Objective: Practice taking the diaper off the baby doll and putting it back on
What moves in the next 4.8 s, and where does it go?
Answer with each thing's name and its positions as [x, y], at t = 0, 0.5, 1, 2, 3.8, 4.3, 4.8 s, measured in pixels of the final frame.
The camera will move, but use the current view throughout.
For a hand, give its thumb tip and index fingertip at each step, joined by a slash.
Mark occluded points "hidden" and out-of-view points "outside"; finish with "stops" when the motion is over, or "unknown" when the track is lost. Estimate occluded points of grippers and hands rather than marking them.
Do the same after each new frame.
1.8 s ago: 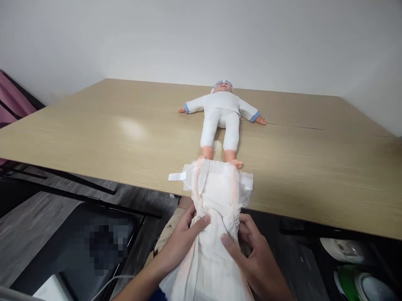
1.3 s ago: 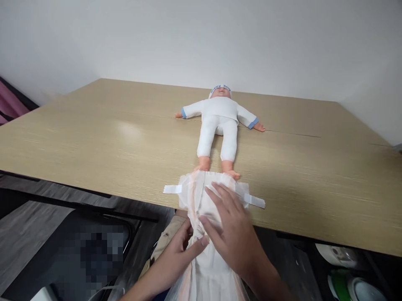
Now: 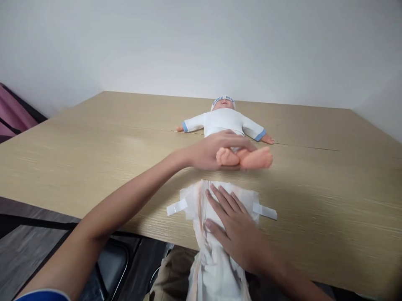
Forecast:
baby doll in white outfit: [224, 129] [225, 120] [222, 120] [223, 134] [223, 139] stops
white disposable diaper: [217, 238] [217, 177] [217, 174] [220, 166] [224, 154] [224, 159] [223, 160]
left hand: [245, 168]/[256, 160] [255, 131]/[256, 117] [250, 133]/[254, 117] [192, 178]/[205, 173] unknown
right hand: [207, 219]/[203, 191] [208, 158]/[207, 148] unknown

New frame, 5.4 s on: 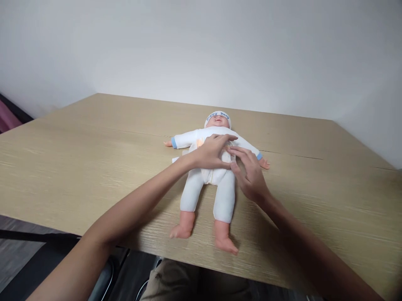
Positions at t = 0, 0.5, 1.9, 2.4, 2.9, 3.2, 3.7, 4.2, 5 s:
left hand: [235, 163]/[239, 141] [186, 155]/[185, 151] [202, 141]/[197, 137] [206, 186]/[201, 183] [209, 179]/[203, 180] [207, 177]/[199, 180] [207, 177]/[199, 167] [208, 177]/[208, 170] [205, 173]/[206, 167]
right hand: [231, 160]/[227, 151] [213, 150]/[210, 147] [217, 145]/[207, 133] [220, 190]/[221, 187] [215, 184]/[216, 180] [215, 180]/[220, 177] [220, 177]/[228, 177] [217, 179]/[222, 179] [220, 175]/[222, 177]

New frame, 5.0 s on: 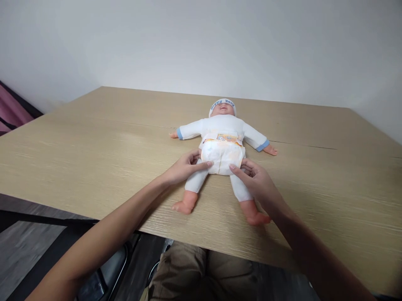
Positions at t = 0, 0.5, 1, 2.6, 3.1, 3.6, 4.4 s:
baby doll in white outfit: [222, 135] [222, 135] [222, 135] outside outside outside outside
white disposable diaper: [222, 156] [221, 155] [219, 154] outside stops
left hand: [214, 162]/[214, 157] [213, 159]/[213, 159] [211, 156]/[209, 158] outside [78, 299]/outside [104, 258]/[66, 277] [108, 256]/[95, 266]
right hand: [228, 164]/[230, 167] [230, 163]/[235, 168] [233, 163]/[237, 166] outside/[215, 291] [223, 298]/[208, 272] [220, 300]/[208, 276] [222, 292]/[210, 267]

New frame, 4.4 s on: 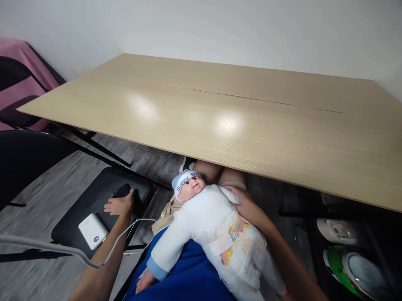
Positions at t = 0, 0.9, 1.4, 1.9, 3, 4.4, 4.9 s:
baby doll in white outfit: [219, 227] [213, 218] [213, 218] [213, 216] [216, 222] [209, 217] [205, 211]
white disposable diaper: [237, 243] [237, 243] [237, 243] [237, 233] [237, 239] hidden hidden
left hand: [141, 185]/[132, 192] [125, 195]/[114, 202] unknown
right hand: [227, 201]/[219, 189] [221, 194]/[213, 183] [220, 192]/[211, 182] [233, 206]/[229, 203] [226, 203]/[219, 204] unknown

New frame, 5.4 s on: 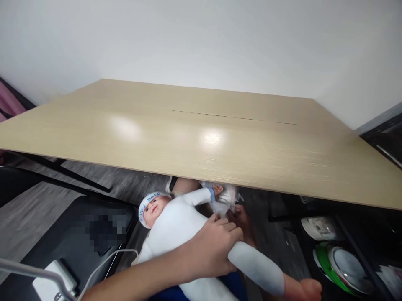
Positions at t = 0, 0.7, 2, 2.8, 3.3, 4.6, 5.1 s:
baby doll in white outfit: [188, 237] [189, 236] [216, 187] [213, 126] [215, 111] [214, 106] [214, 106]
white disposable diaper: hidden [220, 193] [220, 193] [220, 193] [220, 193] [220, 193] [222, 211]
left hand: [238, 263]/[238, 244] [213, 282]/[221, 260] [180, 160]/[177, 150] [190, 117]/[181, 114] [194, 106]/[185, 103] [205, 128]/[203, 121] [215, 200]/[210, 205]

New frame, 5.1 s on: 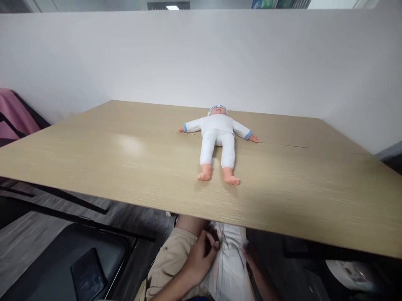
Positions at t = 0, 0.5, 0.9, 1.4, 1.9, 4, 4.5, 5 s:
baby doll in white outfit: [217, 130] [217, 130] [217, 130] [217, 130] [217, 130] [218, 117] [217, 118] [216, 127]
white disposable diaper: [229, 259] outside [230, 293] [212, 257] [212, 262] [211, 164] [211, 161] [212, 156]

